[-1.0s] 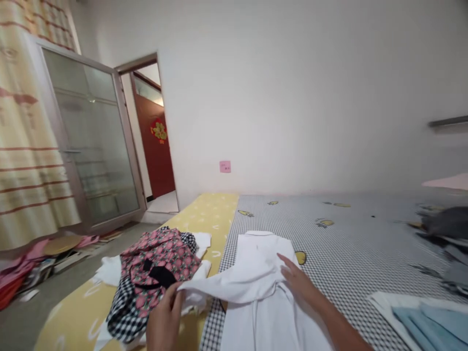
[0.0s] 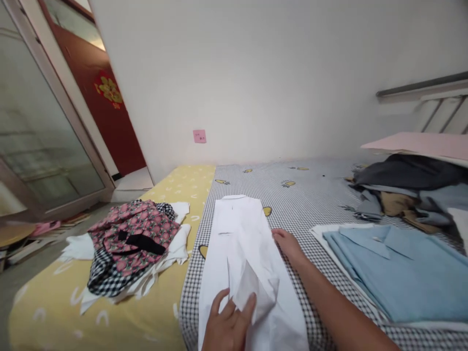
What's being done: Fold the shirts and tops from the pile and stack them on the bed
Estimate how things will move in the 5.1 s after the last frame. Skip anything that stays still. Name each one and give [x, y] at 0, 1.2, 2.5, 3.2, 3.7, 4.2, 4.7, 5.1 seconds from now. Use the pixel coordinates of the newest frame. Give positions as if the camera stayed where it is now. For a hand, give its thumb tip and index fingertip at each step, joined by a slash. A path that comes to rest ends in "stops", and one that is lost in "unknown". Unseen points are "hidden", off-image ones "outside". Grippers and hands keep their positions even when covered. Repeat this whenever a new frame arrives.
white collared shirt: [245, 278] [239, 247] [249, 297] [249, 297] [249, 297] [250, 292] [244, 257] [246, 258]
left hand: [237, 314]/[254, 296] [225, 256]/[231, 241] [240, 323]/[246, 293] outside outside outside [219, 252]/[221, 257] [221, 255]/[220, 249]
right hand: [268, 233]/[265, 229] [241, 202]/[243, 202] [270, 315]/[252, 295] outside outside outside [274, 256]/[270, 252] [275, 253]/[274, 244]

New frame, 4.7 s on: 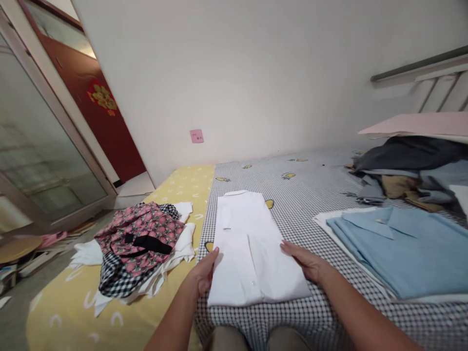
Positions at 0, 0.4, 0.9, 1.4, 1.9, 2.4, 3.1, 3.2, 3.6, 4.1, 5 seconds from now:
white collared shirt: [249, 249] [251, 250] [247, 246] [247, 246] [247, 246] [247, 246] [247, 246] [248, 245] [248, 259] [249, 328] [249, 265]
left hand: [224, 246]/[226, 251] [226, 249]/[225, 244] [220, 260]/[205, 251] [204, 276]/[197, 255] [244, 259]/[243, 245] [239, 297]/[239, 269] [214, 281]/[222, 275] [214, 278]/[220, 270] [208, 297]/[217, 287] outside [211, 226]/[209, 217]
right hand: [278, 245]/[274, 242] [279, 242]/[277, 234] [292, 247]/[298, 232] [283, 276]/[276, 258] [251, 261]/[248, 248] [267, 291]/[258, 263] [287, 301]/[278, 272] [290, 290]/[278, 273] [312, 300]/[290, 288] unknown

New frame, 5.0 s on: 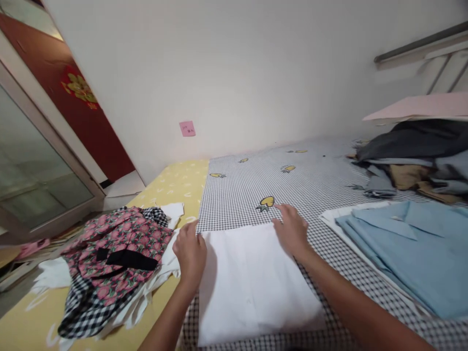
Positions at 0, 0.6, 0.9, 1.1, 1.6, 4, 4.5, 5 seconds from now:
white collared shirt: [250, 281] [251, 278] [251, 278] [251, 278] [251, 278] [218, 221] [276, 298] [276, 290]
left hand: [204, 234]/[201, 223] [251, 255]/[245, 241] [251, 256]/[245, 242] [250, 253]/[244, 241] [219, 256]/[217, 241] unknown
right hand: [274, 220]/[272, 208] [255, 259]/[249, 242] [323, 340]/[303, 310] [320, 331]/[303, 300] [254, 250]/[253, 237] [230, 217]/[234, 203] outside/[298, 324] outside/[315, 317]

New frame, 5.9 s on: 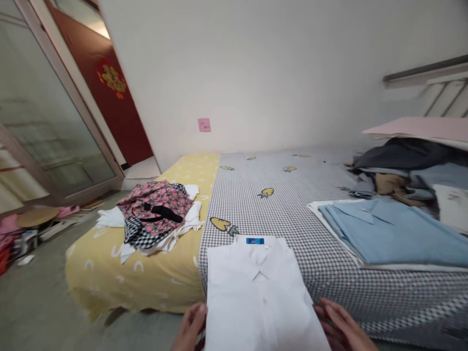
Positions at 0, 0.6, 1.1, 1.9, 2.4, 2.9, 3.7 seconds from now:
white collared shirt: [260, 297] [253, 295] [243, 289] [260, 289] [268, 282] [328, 224] [379, 216]
left hand: [203, 303]/[205, 307] [221, 279]/[220, 281] [221, 283]/[222, 279] [219, 275]/[223, 277] [223, 276]/[217, 272] unknown
right hand: [328, 302]/[321, 302] [258, 242]/[254, 237] [245, 247]/[247, 251] [326, 285]/[317, 295] [291, 281]/[283, 264] [374, 210]/[356, 197] outside/[459, 227]

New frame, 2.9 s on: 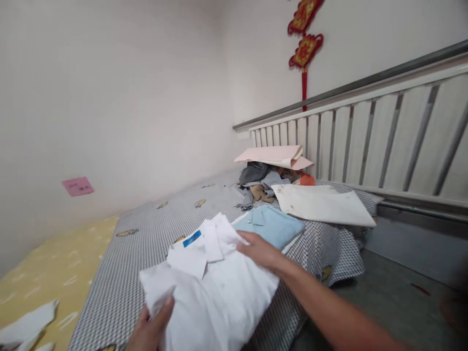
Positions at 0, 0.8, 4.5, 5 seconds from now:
white collared shirt: [208, 288] [256, 228] [255, 250] [255, 250]
right hand: [235, 248]/[225, 238] [287, 209]/[287, 217] unknown

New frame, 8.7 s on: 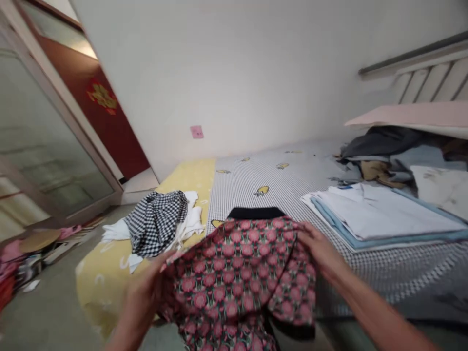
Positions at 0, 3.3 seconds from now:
pink floral top with black collar: [238, 283] [259, 238]
left hand: [166, 266]/[174, 255] [168, 199]/[174, 197]
right hand: [295, 233]/[292, 229] [286, 184]/[279, 192]

